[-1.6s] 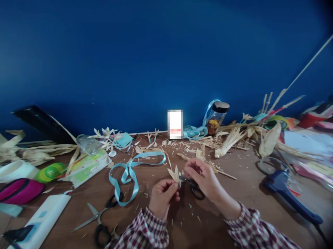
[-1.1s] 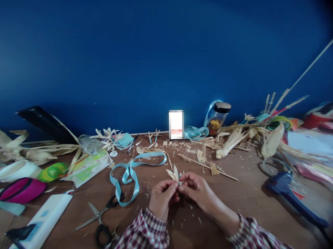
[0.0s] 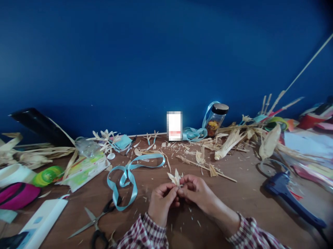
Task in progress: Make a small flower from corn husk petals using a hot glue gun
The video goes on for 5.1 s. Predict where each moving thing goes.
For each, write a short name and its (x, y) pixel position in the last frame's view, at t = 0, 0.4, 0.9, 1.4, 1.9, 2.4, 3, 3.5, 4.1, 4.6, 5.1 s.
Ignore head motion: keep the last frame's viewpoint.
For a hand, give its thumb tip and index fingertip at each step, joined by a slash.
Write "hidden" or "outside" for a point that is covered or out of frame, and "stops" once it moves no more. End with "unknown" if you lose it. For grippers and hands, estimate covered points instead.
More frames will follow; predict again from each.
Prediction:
small corn husk flower: (175, 179) (176, 180) (177, 180) (177, 179) (176, 179) (177, 179) (176, 179) (176, 180) (174, 179) (183, 186) (185, 189)
left hand: (179, 187)/(178, 188) (179, 188)/(178, 188) (180, 188)/(179, 188) (180, 188)/(180, 189) (179, 188)/(179, 188) (178, 189)/(178, 188) (179, 187)/(179, 190) (177, 186)/(178, 189) (175, 185)/(176, 190) (182, 193)/(183, 200) (184, 199)/(186, 205)
right hand: (177, 189)/(181, 185) (178, 189)/(180, 187) (178, 191)/(181, 188) (178, 190)/(181, 188) (178, 190)/(181, 188) (178, 188)/(181, 187) (176, 190)/(179, 188) (177, 190)/(180, 186) (179, 186)/(179, 184) (186, 188)/(183, 177) (189, 195)/(183, 179)

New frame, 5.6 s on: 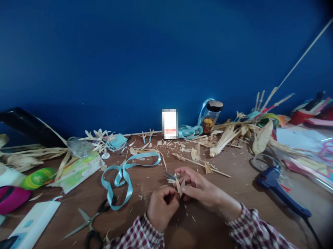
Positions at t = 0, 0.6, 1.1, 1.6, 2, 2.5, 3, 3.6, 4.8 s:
small corn husk flower: (178, 185) (174, 180) (173, 180) (175, 178) (173, 178) (177, 183) (178, 183) (177, 183) (169, 175)
left hand: (178, 195)/(180, 201) (176, 187)/(178, 193) (175, 188)/(176, 192) (178, 189)/(177, 190) (175, 187)/(175, 189) (178, 192)/(177, 194) (179, 193)/(177, 196) (179, 193)/(176, 197) (171, 184)/(171, 183)
right hand: (181, 188)/(176, 173) (178, 187)/(177, 187) (177, 189)/(177, 189) (177, 185)/(180, 187) (177, 187)/(175, 183) (179, 183)/(177, 178) (180, 186)/(177, 180) (180, 187)/(176, 178) (173, 187)/(173, 187)

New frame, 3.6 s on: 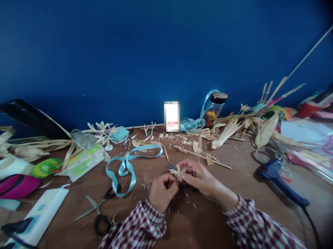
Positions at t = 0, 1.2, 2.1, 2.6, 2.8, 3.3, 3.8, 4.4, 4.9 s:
small corn husk flower: (179, 174) (171, 166) (171, 170) (170, 171) (169, 171) (172, 169) (173, 168) (173, 168) (177, 173)
left hand: (181, 182)/(178, 186) (173, 174)/(173, 174) (173, 174)/(173, 176) (174, 174)/(172, 179) (173, 174)/(171, 179) (176, 177)/(177, 175) (176, 176)/(175, 175) (177, 175)/(174, 178) (179, 180)/(178, 180)
right hand: (182, 177)/(178, 169) (175, 177)/(175, 177) (173, 183)/(177, 186) (174, 183)/(176, 186) (173, 182)/(175, 186) (173, 181)/(177, 183) (174, 179)/(177, 183) (177, 175)/(175, 173) (179, 171)/(178, 179)

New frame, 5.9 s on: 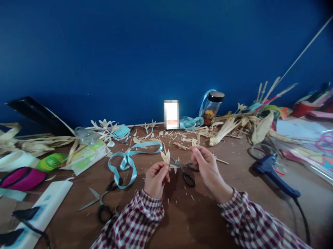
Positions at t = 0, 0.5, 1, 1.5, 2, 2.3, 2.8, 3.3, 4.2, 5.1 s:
small corn husk flower: (166, 158) (154, 152) (162, 156) (169, 159) (167, 159) (172, 161) (173, 164) (170, 161) (169, 162) (173, 163)
left hand: (170, 164)/(169, 166) (160, 158)/(158, 158) (165, 161)/(165, 164) (170, 165)/(171, 167) (170, 165)/(169, 168) (174, 167)/(174, 169) (176, 171)/(176, 170) (172, 167)/(173, 167) (172, 166)/(173, 167) (176, 169)/(177, 170)
right hand: (194, 148)/(189, 148) (186, 172)/(191, 186) (199, 160)/(195, 158) (171, 161)/(169, 166) (170, 164)/(167, 165) (174, 158)/(173, 161) (175, 159)/(173, 162) (174, 162)/(171, 161) (172, 164)/(171, 164) (175, 160)/(174, 164)

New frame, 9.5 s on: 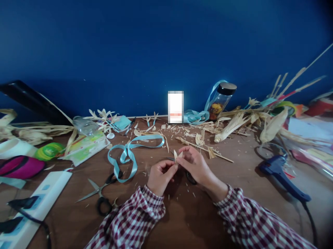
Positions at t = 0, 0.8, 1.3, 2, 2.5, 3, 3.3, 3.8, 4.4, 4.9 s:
blue hot glue gun: (278, 170) (278, 170) (278, 170) (278, 170) (278, 170) (277, 167) (294, 167) (310, 158) (223, 172) (204, 180)
left hand: (178, 166)/(178, 166) (175, 163)/(174, 165) (174, 162)/(173, 164) (179, 164)/(172, 163) (177, 163)/(172, 163) (177, 164)/(171, 163) (177, 164)/(172, 163) (179, 164)/(174, 165) (177, 164)/(176, 170) (177, 163)/(176, 169)
right hand: (177, 158)/(180, 152) (207, 149)/(203, 148) (238, 185)/(247, 198) (273, 175)/(264, 174) (273, 182)/(260, 164) (289, 183)/(287, 169) (307, 183)/(308, 167) (325, 175)/(311, 167) (234, 192)/(226, 177) (219, 194)/(210, 177)

